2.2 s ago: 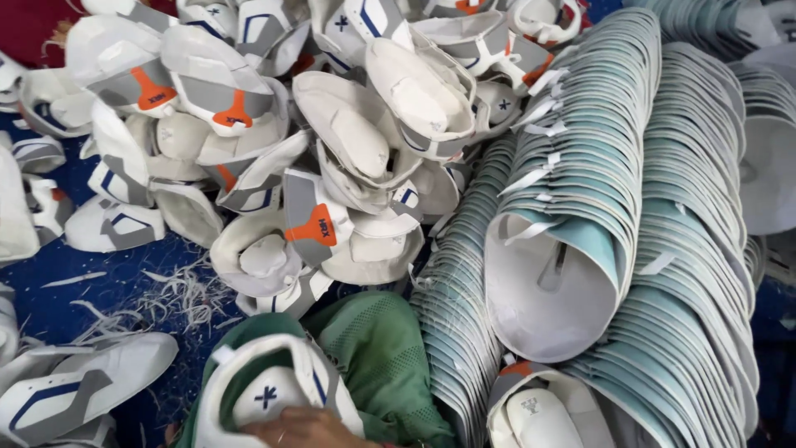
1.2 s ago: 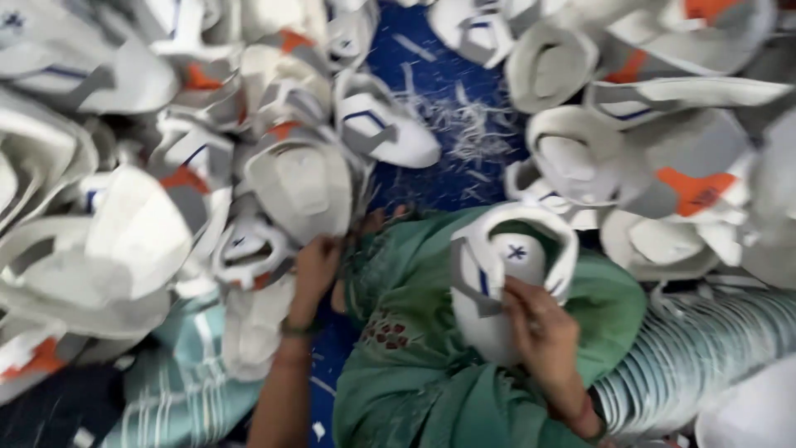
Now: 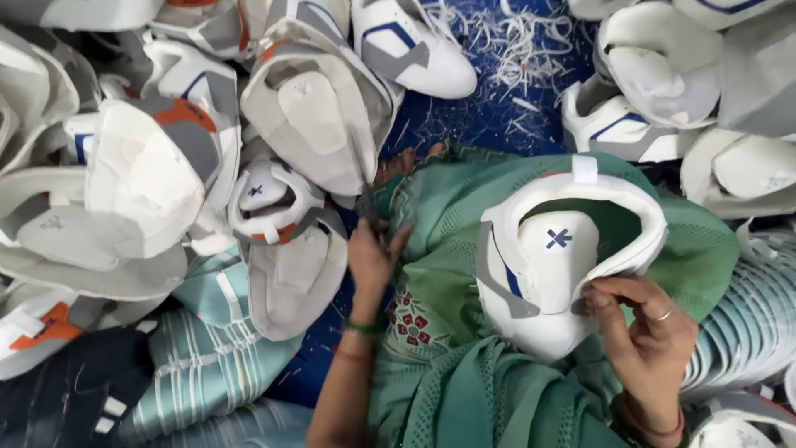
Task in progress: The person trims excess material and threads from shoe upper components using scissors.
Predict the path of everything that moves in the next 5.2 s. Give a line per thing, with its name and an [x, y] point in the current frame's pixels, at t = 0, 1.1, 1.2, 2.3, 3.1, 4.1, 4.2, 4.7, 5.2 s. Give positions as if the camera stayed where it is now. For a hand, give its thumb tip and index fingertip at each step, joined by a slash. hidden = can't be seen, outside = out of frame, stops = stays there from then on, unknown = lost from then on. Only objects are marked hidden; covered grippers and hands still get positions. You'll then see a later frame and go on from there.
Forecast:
large metal scissors with black handles: [368, 199] [372, 166] [342, 166] [498, 200] [525, 257] [515, 211] [509, 201] [526, 207] [490, 241]
white shoe upper with grey, blue and orange trim: [566, 259] [525, 288] [526, 280] [631, 250] [659, 229] [655, 252] [636, 253] [622, 249] [655, 249]
left hand: [401, 224]/[379, 227] [370, 194]/[353, 191] [346, 184]/[334, 182] [512, 260]/[510, 243] [478, 238]/[492, 223] [523, 266]/[532, 237] [522, 263]/[525, 234] [543, 254]/[534, 240] [465, 255]/[476, 227]
right hand: [601, 291]/[604, 280] [567, 333]/[566, 316] [566, 330]/[565, 313] [624, 313]/[625, 296] [752, 295]/[767, 292] [585, 291]/[637, 258] [584, 286]/[625, 252] [774, 318]/outside [613, 269]/[613, 259]

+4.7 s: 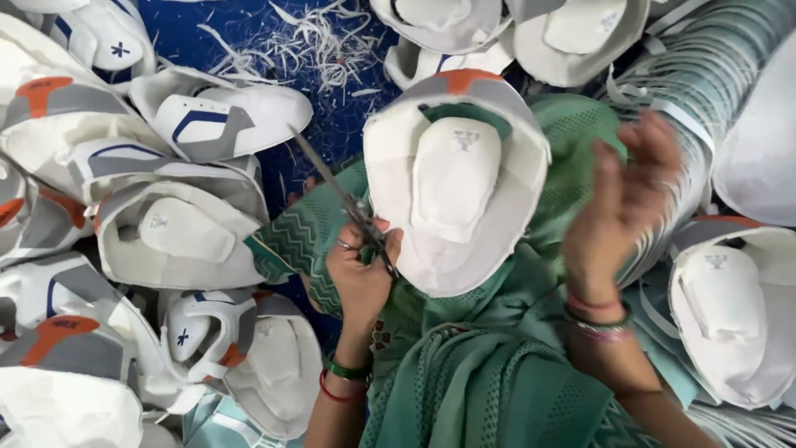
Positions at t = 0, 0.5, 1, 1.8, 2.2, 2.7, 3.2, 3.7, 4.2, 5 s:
large metal scissors with black handles: [353, 209] [352, 258] [365, 254] [322, 197] [349, 205] [355, 227] [408, 258] [406, 253] [362, 260] [270, 177]
white shoe upper with grey, blue and orange trim: [455, 180] [465, 172] [465, 169] [462, 172] [472, 177] [464, 180] [476, 183] [475, 181] [475, 180] [428, 143]
left hand: [399, 235]/[384, 229] [343, 286]/[327, 260] [306, 283]/[306, 267] [392, 230]/[368, 218] [407, 230]/[387, 222] [399, 265]/[385, 255] [402, 346]/[408, 323] [399, 338]/[401, 318] [399, 299]/[383, 275] [370, 206]/[353, 203]
right hand: [589, 161]/[616, 130] [448, 214]/[440, 207] [453, 187]/[449, 189] [493, 288]/[479, 284] [490, 199]/[482, 179] [455, 168]/[454, 165] [440, 170]/[442, 155] [451, 161]/[451, 153] [451, 169]/[449, 161] [536, 177]/[466, 134]

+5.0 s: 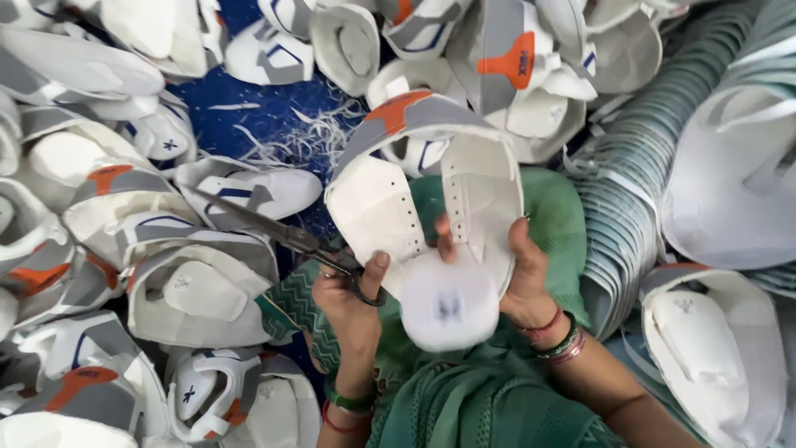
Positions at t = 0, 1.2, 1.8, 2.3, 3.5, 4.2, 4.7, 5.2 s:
large metal scissors with black handles: [298, 240] [374, 297] [414, 317] [307, 265] [390, 299] [393, 308] [392, 288] [392, 273]
white shoe upper with grey, blue and orange trim: [429, 205] [495, 151] [521, 141] [448, 189] [460, 173] [451, 163] [508, 122] [553, 180]
left hand: [382, 261]/[368, 259] [307, 329]/[307, 324] [379, 365]/[374, 331] [380, 289]/[359, 265] [359, 334]/[352, 309] [365, 332]/[362, 306] unknown
right hand: [517, 226]/[459, 196] [507, 240]/[561, 172] [510, 227]/[496, 186] [495, 214]/[468, 169] [542, 205]/[507, 163] [534, 201]/[501, 165] [576, 238]/[563, 174] [582, 203]/[580, 169]

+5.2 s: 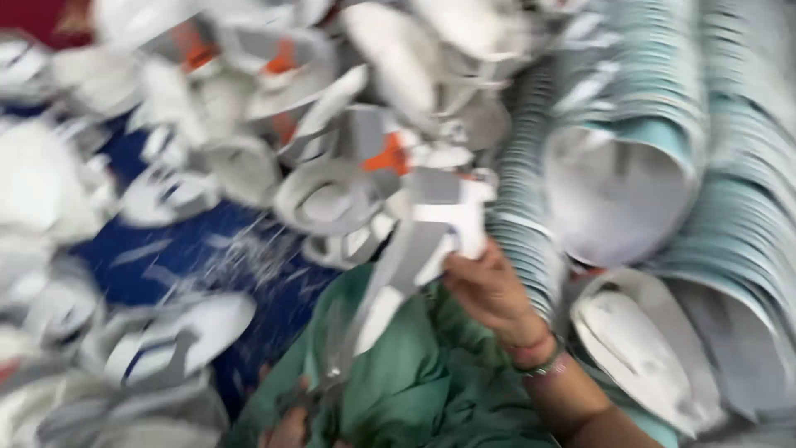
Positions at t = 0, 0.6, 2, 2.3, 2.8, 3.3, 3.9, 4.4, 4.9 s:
large metal scissors with black handles: [333, 371] [347, 390] [353, 388] [335, 390] [344, 378] [253, 400] [300, 380] [295, 419] [263, 348]
white shoe upper with grey, blue and orange trim: [423, 249] [390, 255] [374, 272] [395, 246] [402, 241] [355, 293] [331, 306] [323, 317] [383, 336]
left hand: outside/[312, 412] [345, 447]/[332, 415] [370, 443]/[369, 412] [335, 446]/[310, 416] [335, 441]/[313, 413] [354, 388]/[312, 359] [369, 375]/[341, 359] outside [318, 359]/[301, 366]
right hand: [450, 260]/[439, 234] [423, 268]/[410, 244] [401, 303]/[383, 275] [405, 309]/[392, 285] [404, 317]/[393, 305] [411, 331]/[384, 324] [353, 324]/[357, 316] [361, 328]/[369, 327] [406, 203]/[395, 227]

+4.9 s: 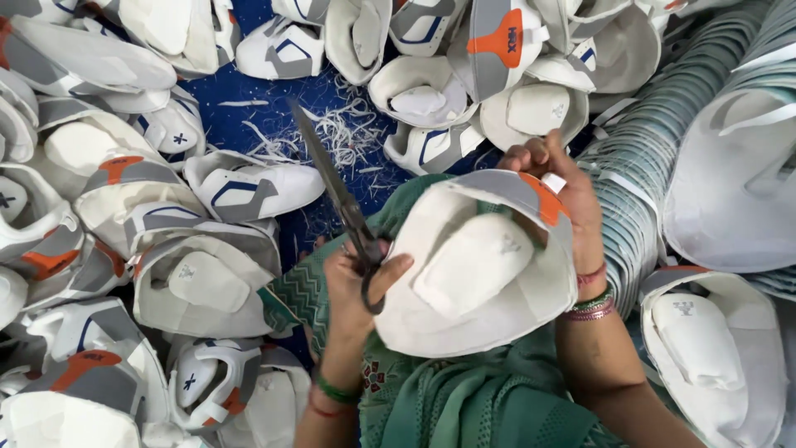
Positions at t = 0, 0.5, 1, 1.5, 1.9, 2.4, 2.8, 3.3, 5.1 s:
large metal scissors with black handles: [357, 228] [314, 210] [401, 261] [432, 258] [418, 264] [387, 262] [392, 251] [308, 224] [328, 229]
white shoe upper with grey, blue and orange trim: [479, 264] [437, 271] [498, 163] [508, 163] [522, 153] [524, 150] [500, 180] [433, 268] outside
left hand: [406, 259]/[385, 258] [373, 260]/[350, 251] [408, 310]/[382, 260] [422, 312]/[410, 283] [428, 321]/[428, 297] [417, 329]/[412, 303] [432, 309]/[425, 292] [362, 256]/[353, 235] [344, 291]/[364, 267]
right hand: [566, 131]/[540, 154] [529, 173]/[495, 192] [537, 208]/[531, 188] [510, 237]/[503, 194] [493, 250]/[488, 225] [501, 259]/[496, 228] [491, 277]/[479, 249] [505, 269]/[488, 253] [523, 72]/[532, 56]

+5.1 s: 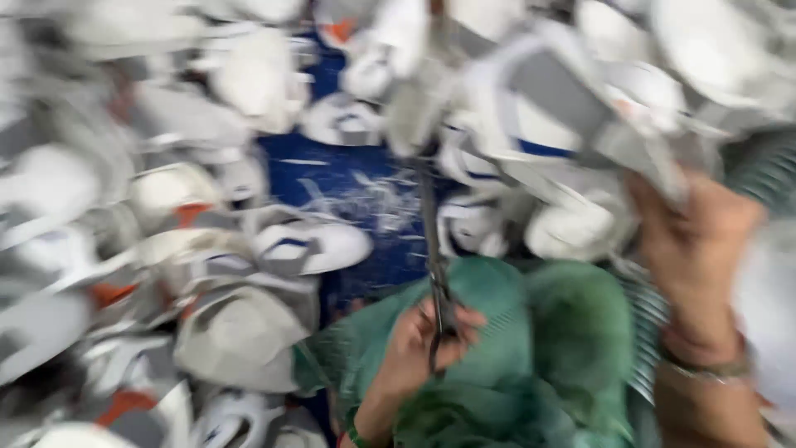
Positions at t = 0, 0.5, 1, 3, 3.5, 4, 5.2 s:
large metal scissors with black handles: [437, 274] outside outside [570, 335] [564, 335] [559, 327] [492, 285]
white shoe upper with grey, blue and orange trim: hidden [8, 133] [38, 56] [641, 269] [653, 271] [650, 277] [629, 273]
left hand: [440, 333]/[457, 317] outside [43, 52]/outside [540, 355]/[598, 386] [549, 399]/[573, 391] [554, 403]/[561, 387] [449, 324]/[447, 294]

